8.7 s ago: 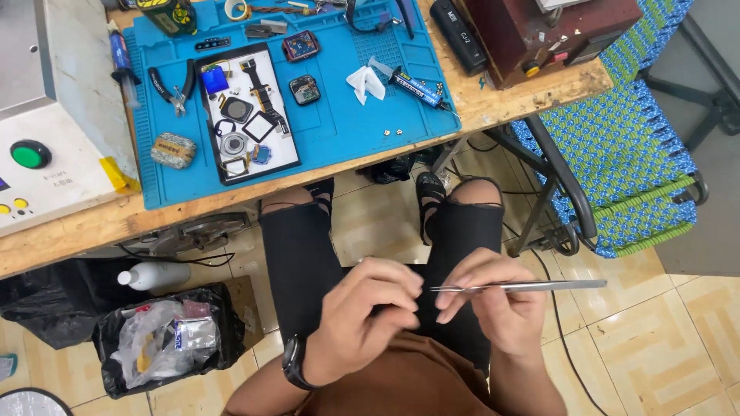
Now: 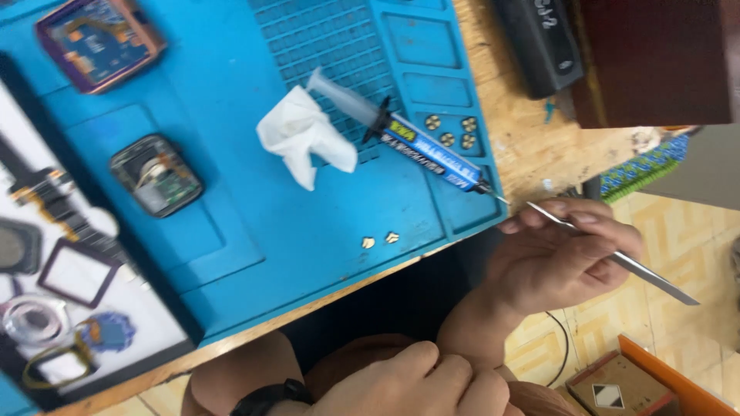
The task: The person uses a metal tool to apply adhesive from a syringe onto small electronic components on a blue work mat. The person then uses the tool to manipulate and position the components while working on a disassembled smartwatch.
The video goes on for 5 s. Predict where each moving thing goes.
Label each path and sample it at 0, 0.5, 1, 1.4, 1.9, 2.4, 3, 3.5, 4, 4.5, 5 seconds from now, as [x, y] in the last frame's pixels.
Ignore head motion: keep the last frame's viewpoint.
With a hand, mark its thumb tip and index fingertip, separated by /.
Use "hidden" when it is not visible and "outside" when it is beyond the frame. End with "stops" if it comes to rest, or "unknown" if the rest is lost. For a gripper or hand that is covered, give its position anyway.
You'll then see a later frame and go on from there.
slim metal pick tool: [613, 253] [677, 293] [570, 330] [555, 292] [550, 281] [547, 282] [505, 269] [476, 271] [467, 268] [462, 267] [458, 261]
left hand: [523, 399]/[470, 411] [367, 289]/[306, 280] [378, 280]/[356, 260] [386, 277]/[358, 253] [390, 280]/[355, 247] [394, 281]/[367, 255] [354, 286]/[358, 271] [376, 269]/[369, 265] [372, 272]/[370, 261] [372, 269]/[371, 260] [379, 261]/[366, 262]
right hand: [601, 235]/[580, 222] [707, 346]/[667, 274] [556, 331]/[516, 289] [534, 291]/[503, 263] [515, 274]/[485, 252] [513, 268]/[483, 251] [495, 266]/[463, 246] [442, 262]/[429, 253] [432, 248]/[420, 254] [423, 249]/[415, 256] [420, 243]/[406, 251]

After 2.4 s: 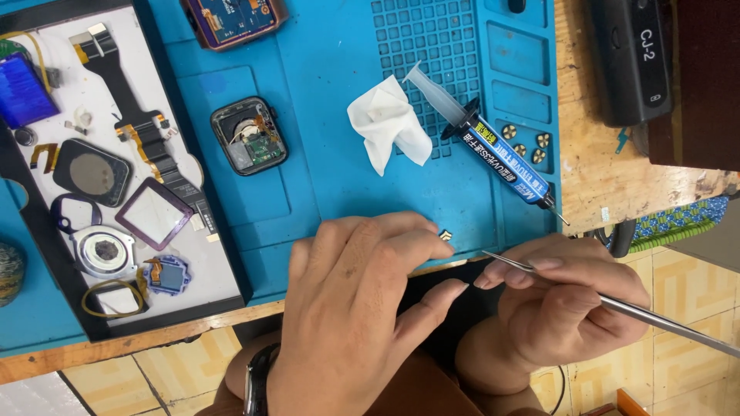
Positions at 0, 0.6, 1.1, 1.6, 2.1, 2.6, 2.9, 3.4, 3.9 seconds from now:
slim metal pick tool: [615, 305] [569, 287] [538, 283] [532, 279] [527, 276] [520, 271] stops
left hand: [456, 278]/[437, 248] [407, 278]/[412, 265] [424, 267]/[418, 262] [419, 269]/[420, 258] [419, 267]/[421, 258] stops
right hand: [583, 286]/[545, 267] [562, 281]/[521, 259] [508, 269]/[484, 260] [502, 253]/[475, 260] [494, 252]/[471, 261] [487, 247]/[460, 255] stops

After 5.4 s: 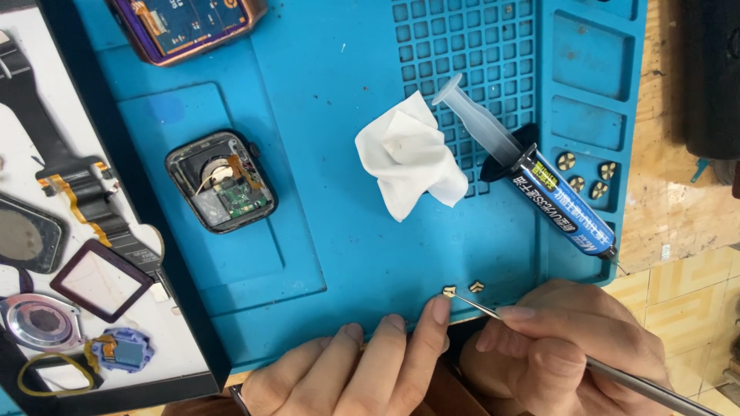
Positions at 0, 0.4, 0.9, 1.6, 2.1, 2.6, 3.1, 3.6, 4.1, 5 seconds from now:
slim metal pick tool: [599, 366] [598, 366] [598, 367] [599, 366] [599, 367] [597, 367] [627, 384] outside outside outside
left hand: [447, 307]/[440, 308] [446, 306]/[441, 309] [446, 307]/[440, 309] [445, 307]/[440, 309] [445, 306]/[439, 309] [444, 306]/[438, 309] [438, 312]/[439, 309] [448, 347]/[455, 320] [446, 339]/[452, 309] [444, 332]/[449, 310]
right hand: [554, 335]/[503, 313] [558, 341]/[502, 314] [554, 336]/[503, 313] [558, 338]/[504, 314] [560, 335]/[508, 318] [558, 337]/[504, 317] [596, 343]/[537, 337] outside outside outside

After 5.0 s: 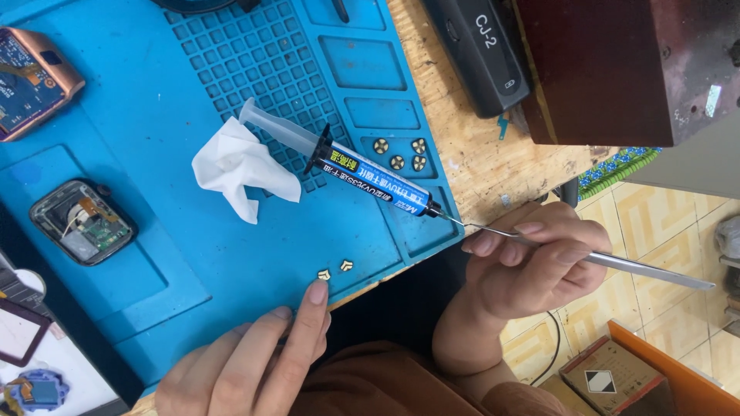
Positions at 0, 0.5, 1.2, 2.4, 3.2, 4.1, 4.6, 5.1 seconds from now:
slim metal pick tool: [587, 255] [596, 254] [400, 319] [368, 301] [367, 303] [369, 302] [382, 302] [376, 303]
left hand: [330, 317]/[321, 296] [325, 312]/[320, 292] [325, 311]/[306, 295] [316, 301]/[306, 290] stops
right hand: [582, 244]/[532, 231] [588, 243]/[538, 230] [374, 304]/[366, 300] [326, 294]/[345, 284] [326, 298]/[343, 283] [325, 298]/[344, 286] [341, 298]/[351, 284] [333, 295]/[347, 285]

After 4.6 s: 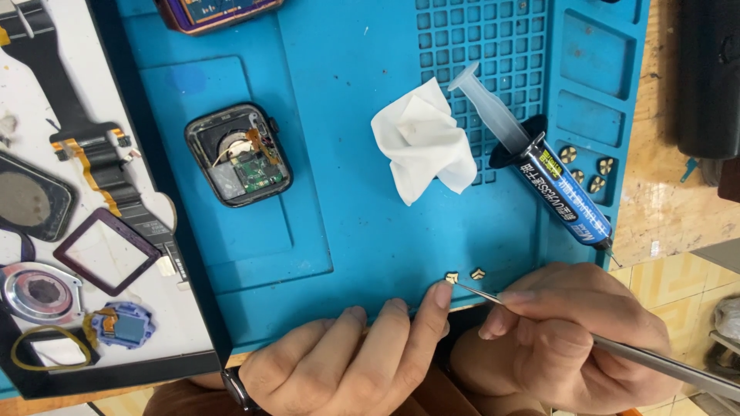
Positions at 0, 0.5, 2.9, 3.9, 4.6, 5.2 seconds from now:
slim metal pick tool: [601, 342] [603, 343] hidden [673, 321] [618, 313] [633, 302]

